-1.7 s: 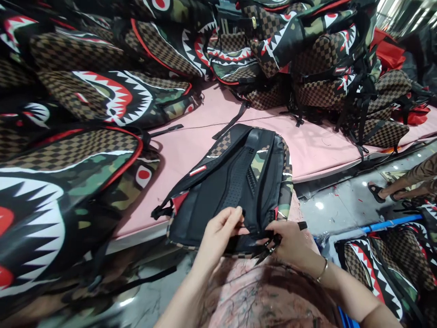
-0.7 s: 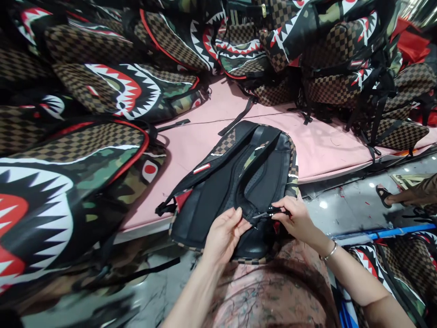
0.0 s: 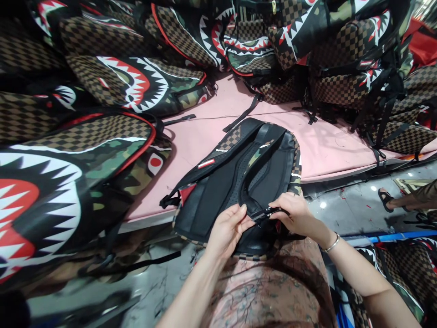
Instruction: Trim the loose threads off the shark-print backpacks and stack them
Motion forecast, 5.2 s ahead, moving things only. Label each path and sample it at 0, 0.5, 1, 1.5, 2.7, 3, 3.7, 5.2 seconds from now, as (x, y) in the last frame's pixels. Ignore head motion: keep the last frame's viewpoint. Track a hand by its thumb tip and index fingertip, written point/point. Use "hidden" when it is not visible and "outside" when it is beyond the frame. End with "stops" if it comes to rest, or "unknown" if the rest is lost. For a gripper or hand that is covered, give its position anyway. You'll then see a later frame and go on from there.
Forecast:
small black thread snips: (269, 212) (278, 211) (273, 210) (276, 214) (280, 213) (282, 212) (292, 208) (281, 211)
left hand: (252, 208)/(248, 213) (253, 209)/(248, 216) (250, 206)/(245, 212) (245, 195)/(242, 195) (262, 204)/(259, 217) (270, 214)/(264, 213) (264, 212)/(265, 210) (261, 215)/(269, 207)
right hand: (270, 218)/(270, 212) (278, 212)/(277, 209) (275, 209)/(275, 208) (274, 211)/(271, 211) (268, 218)/(272, 215) (272, 216)/(273, 214) (284, 209)/(287, 208) (289, 218)/(285, 210)

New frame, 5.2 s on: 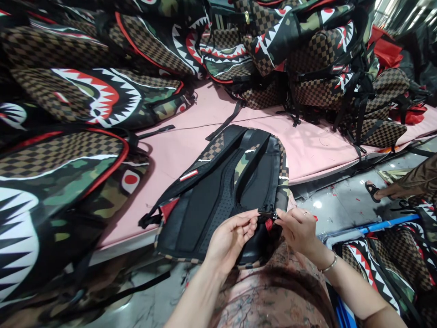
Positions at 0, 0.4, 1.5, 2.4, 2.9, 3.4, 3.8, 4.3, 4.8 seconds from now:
small black thread snips: (270, 215) (288, 236) (276, 240) (264, 226) (264, 210) (265, 225) (263, 226) (262, 225) (267, 224)
left hand: (250, 221)/(258, 212) (254, 218)/(249, 224) (229, 228)/(232, 222) (243, 240)/(246, 245) (248, 244)/(248, 236) (242, 238)/(243, 231) stops
right hand: (279, 221)/(275, 213) (292, 235)/(285, 225) (277, 246)/(275, 241) (265, 230)/(265, 225) (253, 217)/(258, 217) (271, 231)/(264, 221) (268, 232)/(263, 225) (267, 232)/(262, 225) (271, 231)/(266, 223)

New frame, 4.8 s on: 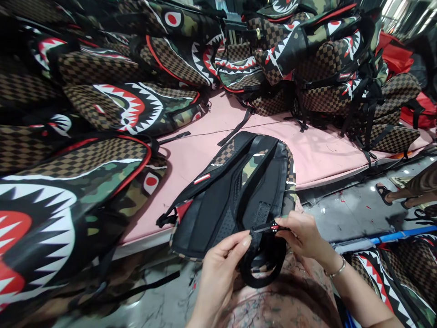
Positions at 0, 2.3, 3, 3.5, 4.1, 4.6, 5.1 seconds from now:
checkered camo shark-print backpack: (236, 197) (247, 151) (233, 172) (235, 173) (240, 171) (230, 160) (234, 162)
small black thread snips: (274, 228) (275, 171) (265, 214) (260, 149) (228, 109) (230, 194) (347, 100)
left hand: (251, 240)/(252, 233) (144, 159)/(128, 130) (120, 50)/(137, 88) (107, 15)/(140, 69) (119, 21)/(145, 72) outside/(114, 1) (217, 167)/(204, 113)
right hand: (278, 234)/(274, 227) (261, 192)/(259, 177) (261, 199)/(266, 208) (255, 157)/(256, 142) (235, 118)/(248, 135) (237, 184)/(240, 137) (340, 91)/(331, 87)

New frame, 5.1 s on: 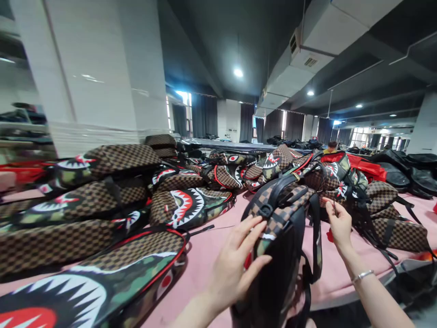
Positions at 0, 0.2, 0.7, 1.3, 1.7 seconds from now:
small black thread snips: (334, 208) (321, 219) (306, 240) (299, 226) (287, 227)
left hand: (264, 257)/(267, 228) (276, 258)/(276, 234) (245, 216)/(249, 224) (261, 211)/(262, 220) (262, 215)/(263, 223)
right hand: (327, 204)/(323, 200) (313, 217)/(308, 207) (311, 239)/(299, 218) (302, 237)/(300, 226) (288, 234)/(292, 235)

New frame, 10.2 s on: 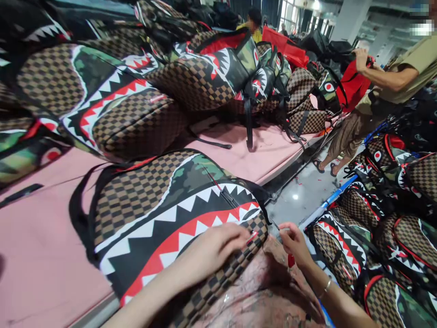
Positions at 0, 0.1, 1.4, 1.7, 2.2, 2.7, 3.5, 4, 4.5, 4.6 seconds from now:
checkered camo shark-print backpack: (183, 222) (181, 231) (168, 235) (169, 235) (169, 235) (171, 236) (171, 239) (169, 239) (166, 242) (166, 242)
small black thread snips: (279, 229) (278, 239) (277, 235) (276, 235) (277, 229) (270, 224) (261, 234) (267, 244) (257, 260) (255, 259)
right hand: (281, 233)/(280, 233) (279, 241)/(281, 242) (276, 239)/(279, 241) (274, 238)/(278, 239) (274, 233)/(275, 234) (271, 225)/(270, 223) (261, 235)/(255, 237) (266, 246)/(262, 244) (255, 263)/(252, 256) (254, 262)/(252, 259)

